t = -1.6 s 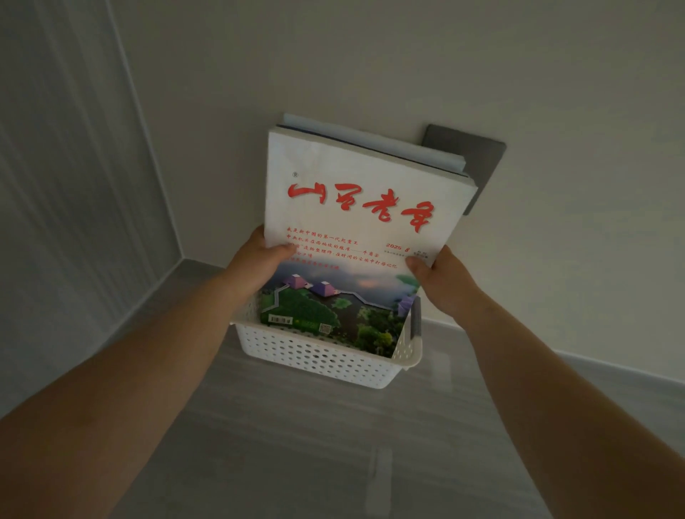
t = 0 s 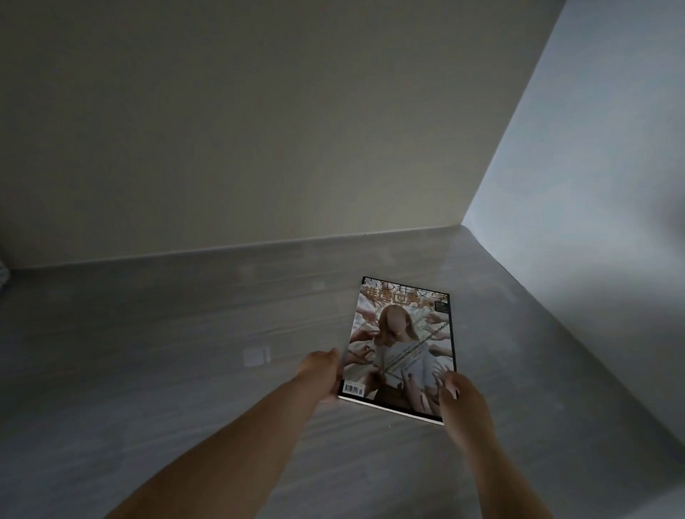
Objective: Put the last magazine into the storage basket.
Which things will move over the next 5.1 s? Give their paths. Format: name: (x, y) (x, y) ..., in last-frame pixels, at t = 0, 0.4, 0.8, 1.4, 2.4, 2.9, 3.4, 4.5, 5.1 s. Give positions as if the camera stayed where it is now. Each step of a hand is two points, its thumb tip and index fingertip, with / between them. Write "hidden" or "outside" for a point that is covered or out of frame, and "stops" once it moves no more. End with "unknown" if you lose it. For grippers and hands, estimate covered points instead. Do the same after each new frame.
magazine with girl on cover: (398, 348) (395, 349) (313, 303) outside outside outside outside outside outside
white perforated storage basket: (3, 275) (3, 275) (3, 275) (3, 275) (3, 275) (3, 275) (3, 275) outside outside
left hand: (335, 351)/(342, 366) (350, 371)/(364, 355) (242, 356)/(255, 331) outside outside outside outside outside outside
right hand: (446, 388)/(442, 372) (444, 387)/(435, 387) (366, 330)/(350, 322) outside outside outside outside outside outside

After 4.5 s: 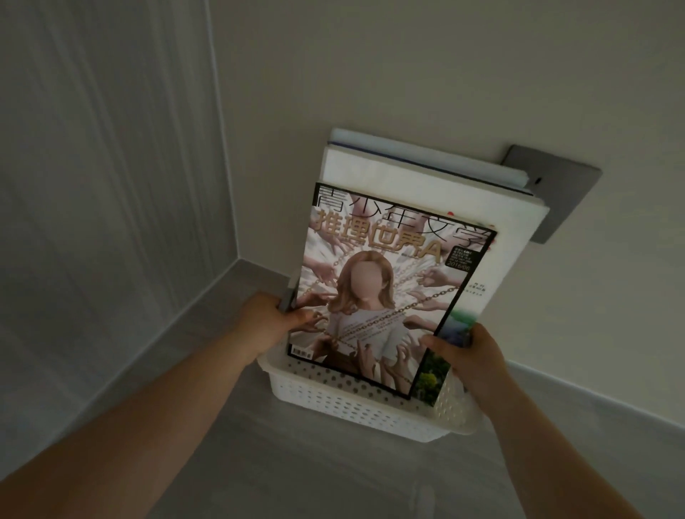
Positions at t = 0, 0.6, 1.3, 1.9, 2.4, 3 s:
magazine with girl on cover: (380, 291) (268, 377) outside outside outside outside
white magazine with red title: (409, 273) (293, 343) outside outside outside outside
white perforated storage basket: (364, 396) outside outside outside outside outside
left hand: (313, 311)/(307, 313) (179, 462)/outside unknown
right hand: (419, 334)/(436, 324) (357, 393)/(360, 349) outside outside (78, 486)/(102, 462) (110, 501)/(133, 466)

